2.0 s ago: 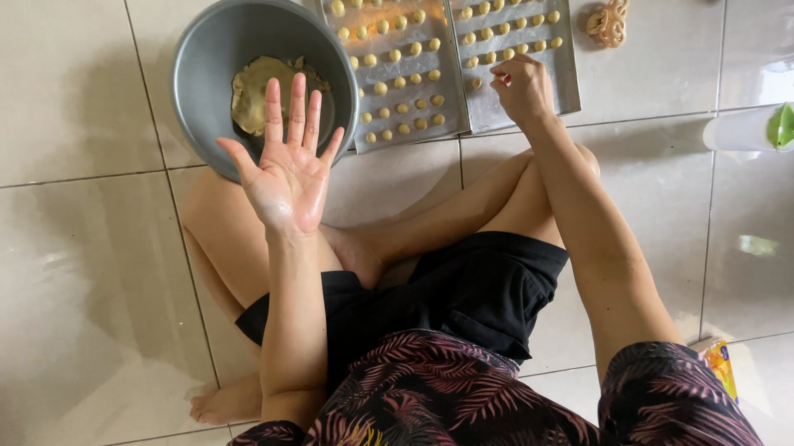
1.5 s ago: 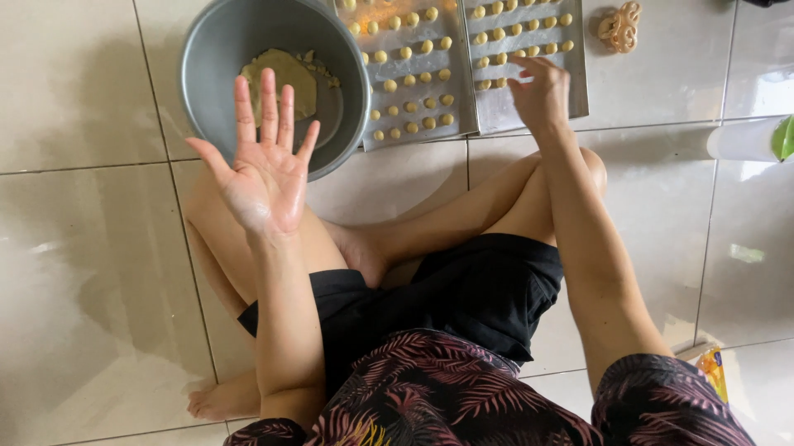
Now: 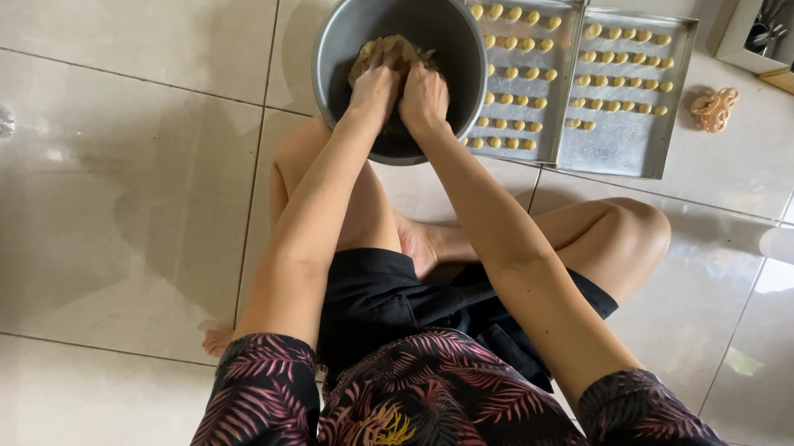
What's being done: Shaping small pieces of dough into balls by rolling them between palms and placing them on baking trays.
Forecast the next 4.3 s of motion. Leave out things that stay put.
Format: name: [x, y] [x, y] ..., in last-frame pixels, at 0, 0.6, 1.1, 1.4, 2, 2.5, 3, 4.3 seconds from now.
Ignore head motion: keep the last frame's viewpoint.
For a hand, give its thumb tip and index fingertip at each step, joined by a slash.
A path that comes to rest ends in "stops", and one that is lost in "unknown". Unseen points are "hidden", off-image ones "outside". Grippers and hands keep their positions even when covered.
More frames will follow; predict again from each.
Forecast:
small dough ball: hidden hidden [401, 110] [464, 130] [465, 157] [508, 177] [542, 239] [557, 294]
left hand: [390, 82]/[406, 68] [395, 73]/[400, 76] [381, 88]/[388, 91] [388, 108]/[403, 103] [461, 165]/[462, 157] [375, 98]/[386, 88] [538, 246]/[538, 228] [563, 323]/[561, 296]
right hand: [415, 89]/[415, 81] [417, 87]/[412, 90] [414, 114]/[410, 106] [485, 138]/[475, 127] [465, 159]/[469, 150] [520, 189]/[522, 179] [531, 244]/[548, 239] [551, 281]/[561, 274]

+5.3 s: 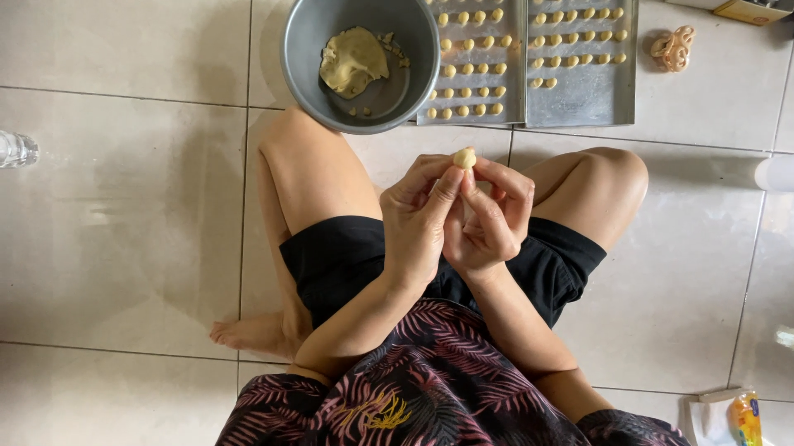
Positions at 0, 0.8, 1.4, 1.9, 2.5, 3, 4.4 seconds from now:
small dough ball: [464, 157] [466, 154] [459, 174] [437, 176] [392, 145] [427, 153] hidden
left hand: [465, 171]/[472, 165] [464, 166]/[462, 143] [459, 177]/[457, 165] [447, 186]/[443, 167] [378, 148]/[390, 134] [397, 147]/[429, 115] [399, 102]/[512, 69]
right hand: [452, 179]/[459, 171] [460, 171]/[470, 159] [452, 181]/[463, 162] [444, 173]/[446, 178] [416, 85]/[394, 53] [417, 158]/[419, 146] [401, 276]/[375, 149]

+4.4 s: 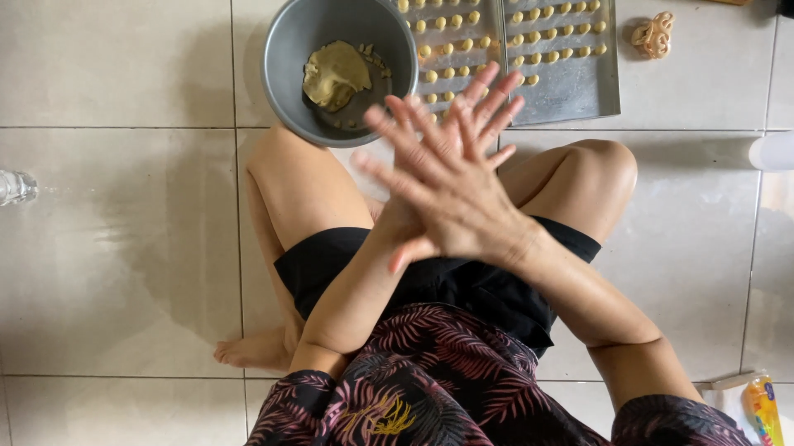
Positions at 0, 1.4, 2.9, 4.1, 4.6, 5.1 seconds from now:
small dough ball: hidden [462, 174] [545, 84] stops
small dough ball: hidden hidden hidden hidden [351, 54] [373, 84]
left hand: [381, 107]/[490, 69] [385, 91]/[496, 37] [300, 102]/[298, 90] [340, 87]/[340, 79] [345, 76]/[345, 60] [370, 96]/[366, 74]
right hand: [388, 280]/[355, 156] [466, 184]/[483, 166] [586, 85]/[590, 64] [377, 55]/[374, 55] [357, 55]/[353, 48] [378, 84]/[380, 72]

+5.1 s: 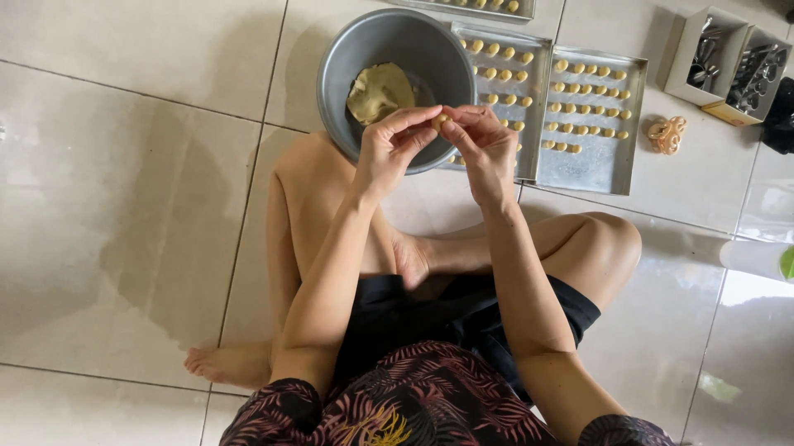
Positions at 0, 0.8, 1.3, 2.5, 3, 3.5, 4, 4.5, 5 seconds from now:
small dough ball: [440, 120] [455, 149] [459, 150] [450, 151] [456, 142] [464, 129] [459, 130] [451, 137] [441, 136]
left hand: [436, 131]/[438, 111] [453, 154]/[450, 138] [461, 157]/[460, 138] [442, 149]/[432, 142] [449, 151]/[442, 141] [461, 166]/[468, 146] [460, 142]/[458, 125] [456, 145]/[451, 128] [453, 147]/[449, 128]
right hand: [445, 122]/[448, 110] [459, 153]/[458, 142] [464, 149]/[464, 146] [446, 165]/[452, 139] [464, 149]/[471, 134] [466, 137]/[473, 122] [463, 131]/[462, 126] [453, 141]/[453, 139] [450, 141]/[452, 136]

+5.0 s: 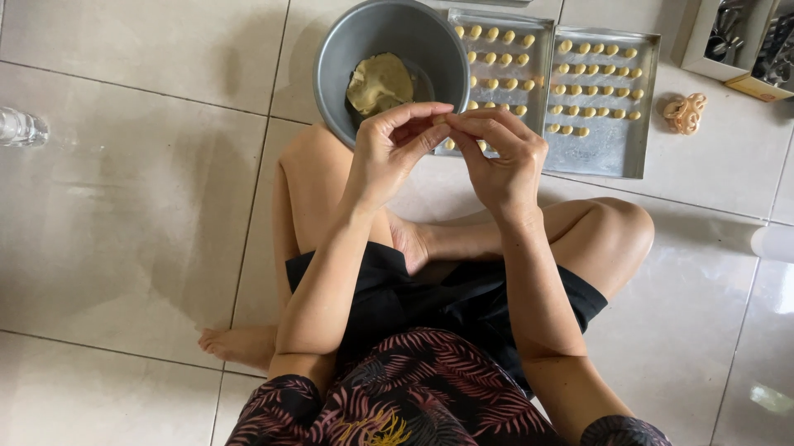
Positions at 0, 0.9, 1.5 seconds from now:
small dough ball: [442, 119] [421, 129] [396, 137]
left hand: [454, 130]/[451, 111] [435, 137]/[429, 122] [404, 138]/[404, 136]
right hand: [450, 124]/[451, 119] [432, 133]/[433, 124] [496, 94]/[496, 84]

